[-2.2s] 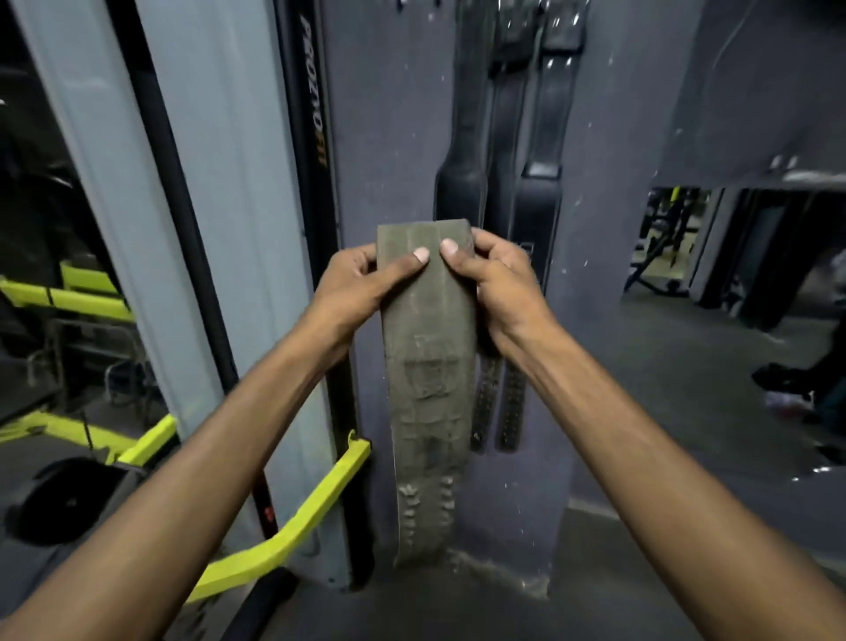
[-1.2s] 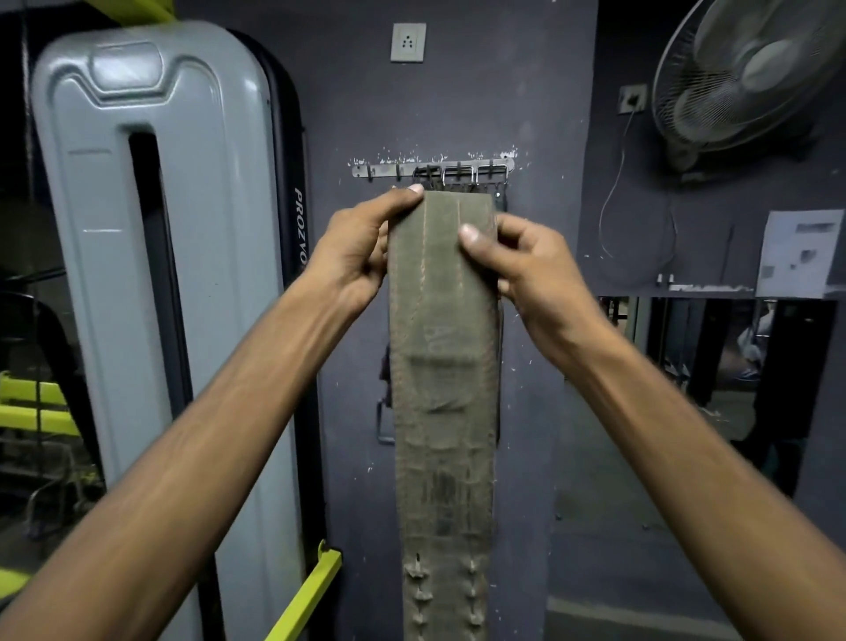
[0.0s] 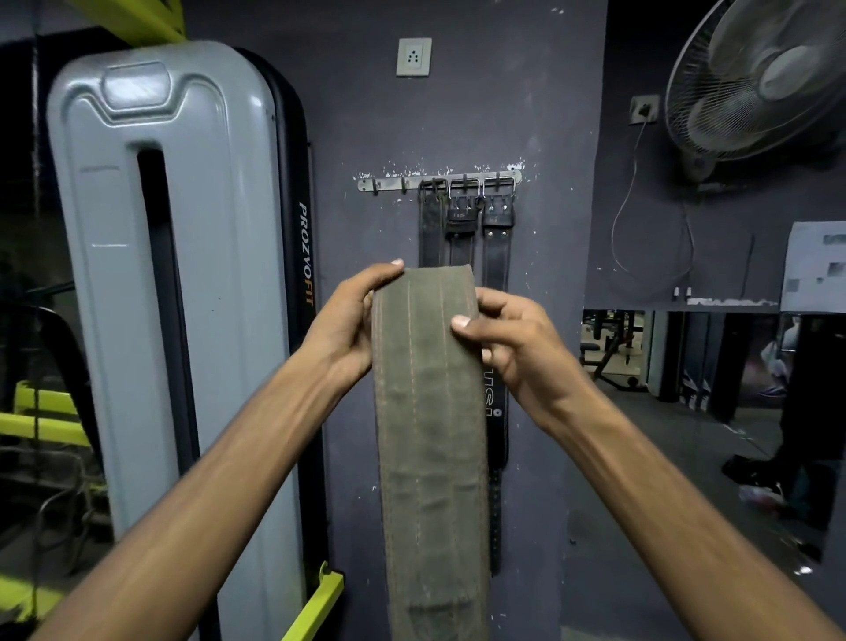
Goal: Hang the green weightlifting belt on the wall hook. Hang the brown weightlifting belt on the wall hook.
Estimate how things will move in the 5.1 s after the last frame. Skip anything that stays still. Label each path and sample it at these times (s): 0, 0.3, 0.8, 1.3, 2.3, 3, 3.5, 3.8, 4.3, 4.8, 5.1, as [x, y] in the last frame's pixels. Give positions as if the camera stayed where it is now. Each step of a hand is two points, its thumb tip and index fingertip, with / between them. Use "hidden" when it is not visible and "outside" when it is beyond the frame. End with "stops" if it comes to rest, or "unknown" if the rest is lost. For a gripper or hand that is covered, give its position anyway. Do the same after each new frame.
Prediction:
green weightlifting belt: [431, 443] [467, 456] [459, 445] [410, 411] [400, 298] [407, 301] [395, 324] [253, 430] stops
left hand: [411, 264]/[426, 285] [442, 326]/[445, 302] [420, 295]/[437, 306] [399, 307]/[387, 306] [392, 199]/[381, 192] [400, 216]/[388, 205] [392, 274]/[382, 248] [379, 354]/[374, 330] [349, 606]/[346, 585] outside outside
right hand: [458, 321]/[439, 309] [477, 261]/[452, 299] [468, 347]/[456, 335] [427, 308]/[427, 307] [411, 199]/[414, 200] [413, 209]/[421, 201] [408, 262]/[418, 250] [403, 338]/[408, 327] [398, 559]/[400, 552] outside outside

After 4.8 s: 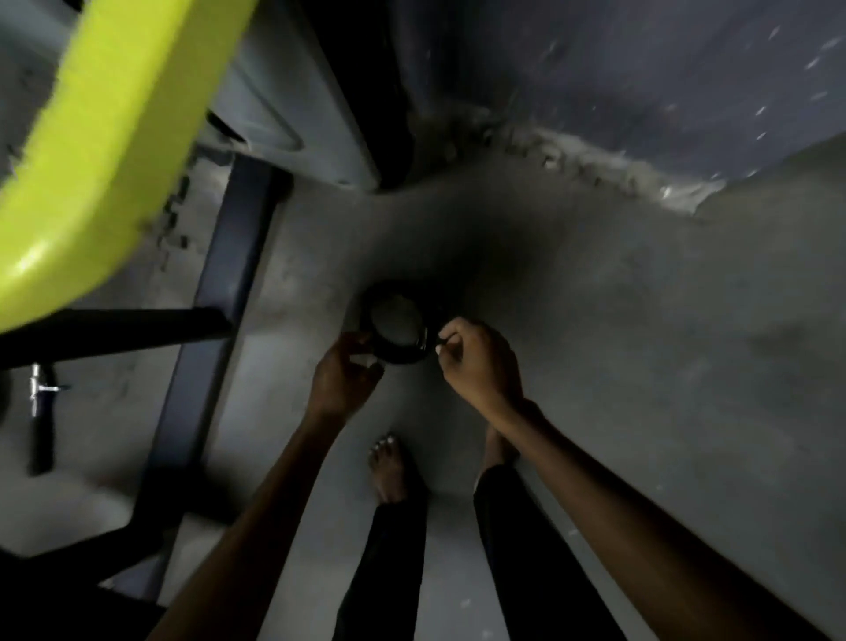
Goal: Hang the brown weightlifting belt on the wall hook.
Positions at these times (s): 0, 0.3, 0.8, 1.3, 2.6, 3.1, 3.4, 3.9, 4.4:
brown weightlifting belt: [397, 322] [397, 322] [392, 327] [425, 374] hidden hidden hidden hidden hidden
left hand: [380, 368]/[368, 339] [385, 376]/[375, 364] [382, 367]/[373, 362] [410, 397]/[409, 379] unknown
right hand: [438, 345]/[440, 338] [407, 366]/[404, 355] [412, 352]/[409, 346] [464, 357]/[470, 342] unknown

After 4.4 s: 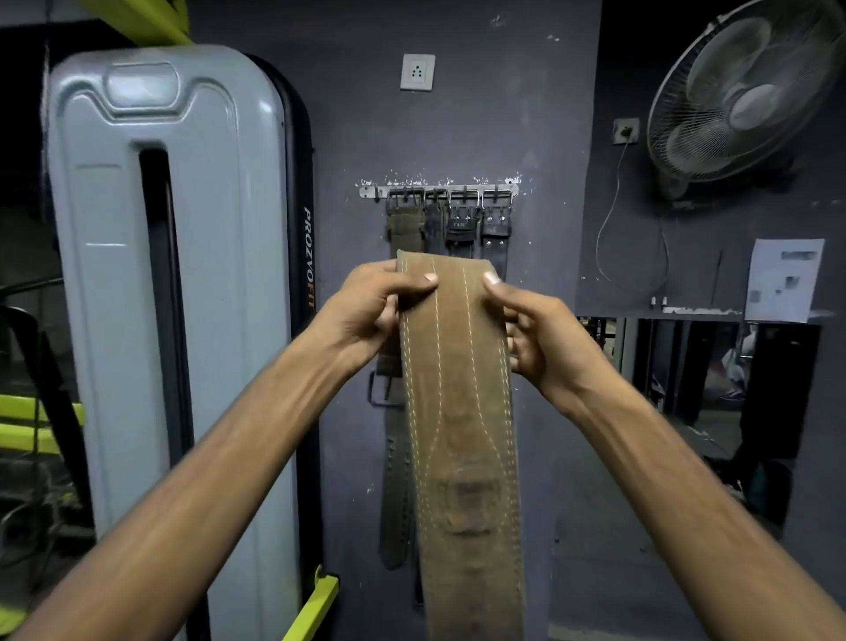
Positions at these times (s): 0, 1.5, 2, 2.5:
brown weightlifting belt: [463, 443] [371, 350] [368, 326] [390, 292]
left hand: [436, 286]/[439, 279] [351, 296]/[347, 297] [356, 247]/[359, 246] [362, 197]/[355, 193]
right hand: [482, 286]/[468, 317] [396, 272]/[389, 277] [382, 252]/[390, 240] [385, 198]/[388, 193]

